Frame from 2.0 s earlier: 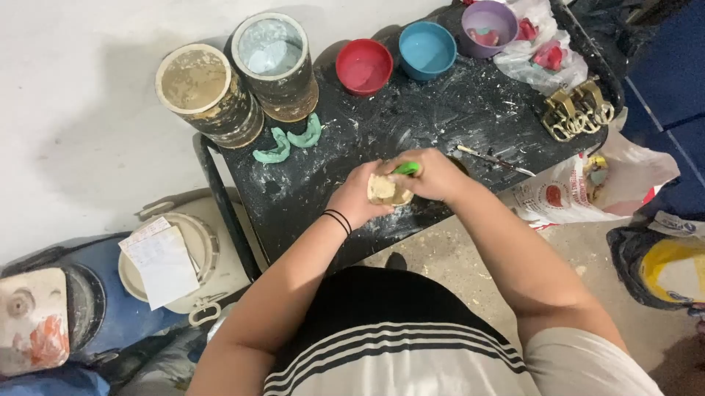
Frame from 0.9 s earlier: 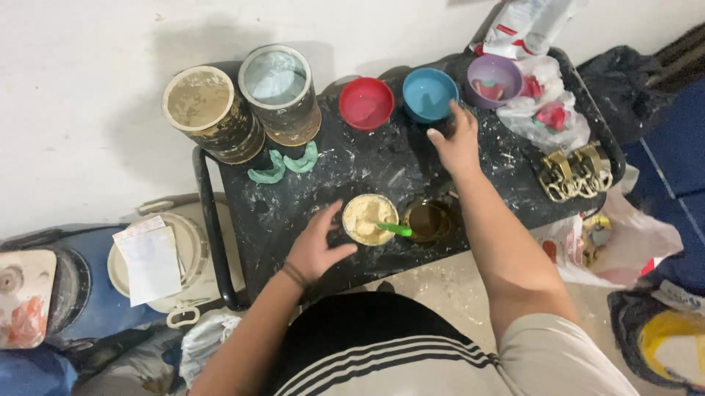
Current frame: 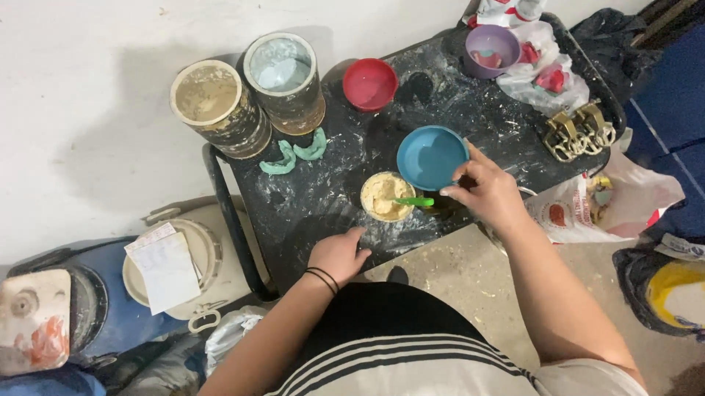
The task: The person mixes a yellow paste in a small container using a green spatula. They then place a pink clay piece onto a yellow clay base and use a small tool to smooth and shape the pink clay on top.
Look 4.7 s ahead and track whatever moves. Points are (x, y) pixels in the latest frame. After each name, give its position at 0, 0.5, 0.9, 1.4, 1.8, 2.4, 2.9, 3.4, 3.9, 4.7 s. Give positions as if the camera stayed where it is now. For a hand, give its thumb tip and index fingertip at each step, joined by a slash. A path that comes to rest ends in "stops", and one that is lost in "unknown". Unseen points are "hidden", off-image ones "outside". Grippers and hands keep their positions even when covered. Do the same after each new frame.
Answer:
green spatula: (411, 201) (411, 201) (411, 201) (411, 201) (411, 201) (411, 201) (411, 208) (419, 205) (418, 185) (412, 206)
blue bowl: (432, 157) (421, 168) (419, 169) (417, 170) (436, 145) (430, 66) stops
left hand: (370, 253)/(361, 232) (369, 257)/(359, 233) (368, 257)/(359, 235) (368, 258)/(359, 235) (368, 256)/(358, 233) (368, 250)/(355, 232) (383, 229)/(363, 177) (393, 226)/(379, 172) (391, 225)/(377, 171) (395, 221)/(383, 176)
right hand: (445, 189)/(457, 177) (439, 200)/(449, 189) (439, 201)/(448, 191) (440, 198)/(444, 190) (448, 177)/(462, 168) (428, 91)/(445, 89) (411, 216)/(395, 194) (402, 212)/(401, 202) (399, 194)/(399, 187) (395, 214)/(394, 206)

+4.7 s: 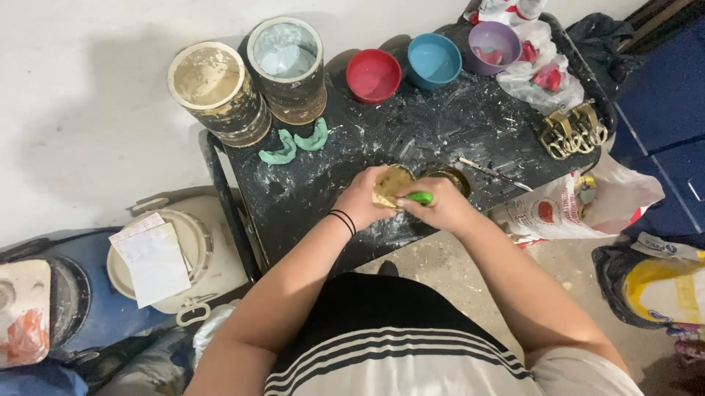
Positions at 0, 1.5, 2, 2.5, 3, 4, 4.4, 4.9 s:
small gray mixing bowl: (391, 187) (387, 178) (402, 197) (401, 191) (398, 178) (390, 178) (388, 178) (385, 173)
green spatula: (415, 198) (427, 171) (418, 161) (407, 148) (423, 158) hidden hidden (405, 167)
left hand: (398, 213)/(386, 167) (388, 204)/(369, 152) (382, 153)/(407, 178) (388, 164)/(404, 153) (370, 155)/(389, 147) (363, 162)/(379, 152) (360, 158)/(376, 150) (355, 156)/(372, 147)
right hand: (399, 205)/(397, 197) (440, 160)/(426, 164) (407, 159)/(406, 156) (424, 154)/(425, 158) (438, 158)/(447, 162) (419, 164)/(423, 168) (412, 172)/(418, 176) (422, 169)/(433, 178)

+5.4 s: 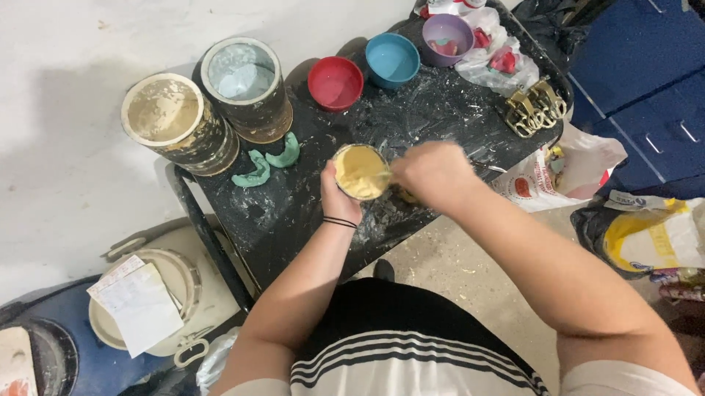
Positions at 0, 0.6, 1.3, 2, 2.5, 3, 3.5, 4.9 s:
small gray mixing bowl: (361, 172) (390, 176) (402, 168) (409, 175) (388, 167) (399, 167) (404, 163) (407, 167)
green spatula: (384, 174) (456, 185) (480, 186) (412, 140) (417, 160) (421, 151) hidden hidden
left hand: (328, 162)/(344, 155) (356, 154)/(378, 151) (371, 154)/(385, 147) (395, 168)/(397, 144) (368, 153)/(363, 149) (369, 155)/(384, 139) (375, 155)/(382, 145) (382, 156)/(394, 150)
right hand: (402, 174)/(409, 178) (477, 192)/(462, 184) (495, 189)/(492, 193) (431, 127)/(428, 130) (435, 169)/(440, 167) (430, 154)/(444, 153) (457, 160)/(466, 168) (451, 155)/(456, 166)

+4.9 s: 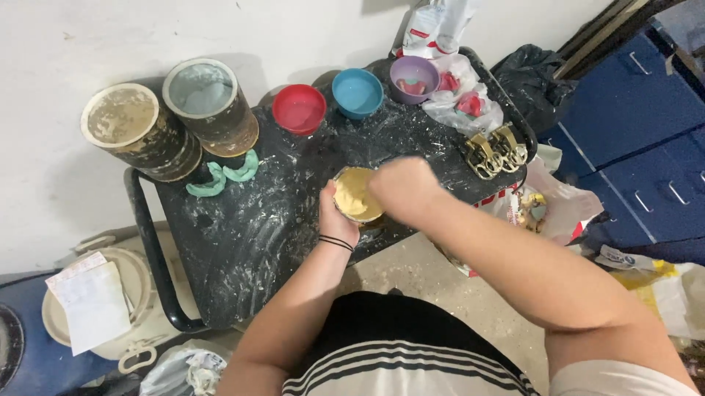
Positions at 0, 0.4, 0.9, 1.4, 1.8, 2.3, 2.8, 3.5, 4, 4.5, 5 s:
small gray mixing bowl: (358, 195) (353, 191) (356, 192) (362, 195) (358, 194) (360, 194) (361, 193) (356, 188) (355, 192) (353, 192) (383, 207)
green spatula: hidden hidden hidden hidden hidden hidden hidden (390, 185) (424, 198) (418, 213) (381, 173)
left hand: (332, 181)/(348, 177) (324, 179)/(341, 173) (329, 178)/(345, 173) (337, 181)/(350, 179) (331, 179)/(344, 175) (335, 178)/(350, 175) (336, 177)/(350, 174) (324, 173)/(344, 171) (324, 176)/(342, 172) (325, 176)/(337, 171) (369, 185)/(374, 176)
right hand: (387, 186)/(391, 197) (388, 192)/(396, 198) (387, 179)/(391, 184) (392, 190)/(396, 199) (397, 197)/(402, 203) (392, 185)/(397, 188) (393, 183)/(399, 190) (402, 184)/(401, 180) (444, 204)/(429, 198) (428, 222)/(426, 227) (398, 162)/(391, 163)

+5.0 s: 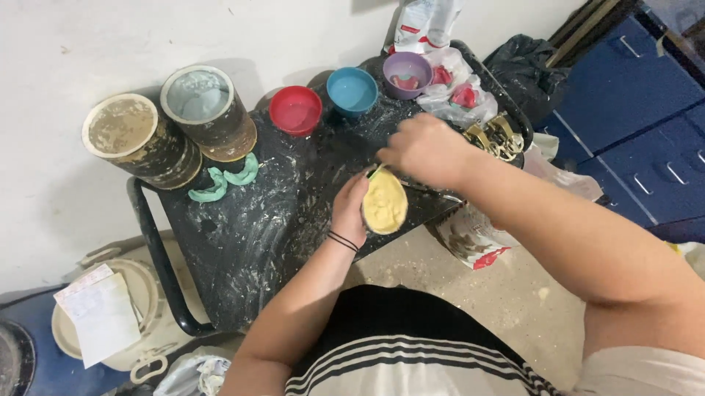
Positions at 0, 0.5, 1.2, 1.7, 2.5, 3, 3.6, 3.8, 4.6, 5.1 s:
small gray mixing bowl: (383, 201) (376, 191) (367, 189) (355, 171) (345, 176) (369, 179) (376, 175) (374, 172) (330, 175) (330, 178)
green spatula: (380, 167) (397, 166) (386, 184) (395, 197) (391, 208) (387, 178) (404, 174) (393, 198) (403, 201) (394, 202)
left hand: (369, 180)/(373, 171) (355, 176)/(357, 169) (353, 174)/(355, 163) (363, 179)/(357, 155) (326, 165)/(331, 151) (358, 174)/(363, 153) (382, 179)/(376, 156) (375, 170)/(369, 152) (310, 173)/(310, 152) (305, 176)/(311, 155)
right hand: (395, 155)/(389, 156) (411, 170)/(422, 167) (390, 187)/(392, 179) (409, 203)/(406, 194) (403, 214)/(400, 206) (400, 190)/(396, 180) (415, 177)/(410, 165) (396, 214)/(396, 202) (414, 203)/(399, 197) (405, 205)/(391, 202)

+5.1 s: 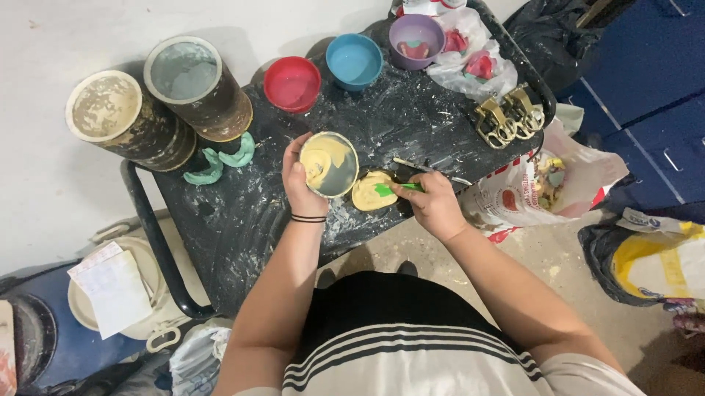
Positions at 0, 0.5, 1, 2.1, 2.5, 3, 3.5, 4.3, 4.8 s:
small gray mixing bowl: (327, 165) (331, 165) (335, 164) (349, 166) (356, 170) (360, 175) (365, 184) (396, 167) (374, 150)
green spatula: (398, 188) (402, 185) (407, 192) (393, 188) (403, 162) (380, 153) (366, 181) (412, 132) (378, 171)
left hand: (299, 163)/(307, 138) (301, 164)/(310, 139) (303, 161)/(315, 138) (325, 147)/(338, 140) (330, 146)/(351, 143) (319, 142)/(355, 149) (339, 126)/(370, 155) (396, 143)/(399, 130) (355, 141)/(365, 116)
right hand: (409, 191)/(394, 188) (414, 190)/(403, 185) (420, 199)/(413, 193) (407, 193)/(399, 190) (417, 174)/(412, 161) (396, 169)/(391, 155) (375, 174)/(378, 177) (437, 126)/(428, 121) (404, 193)/(395, 180)

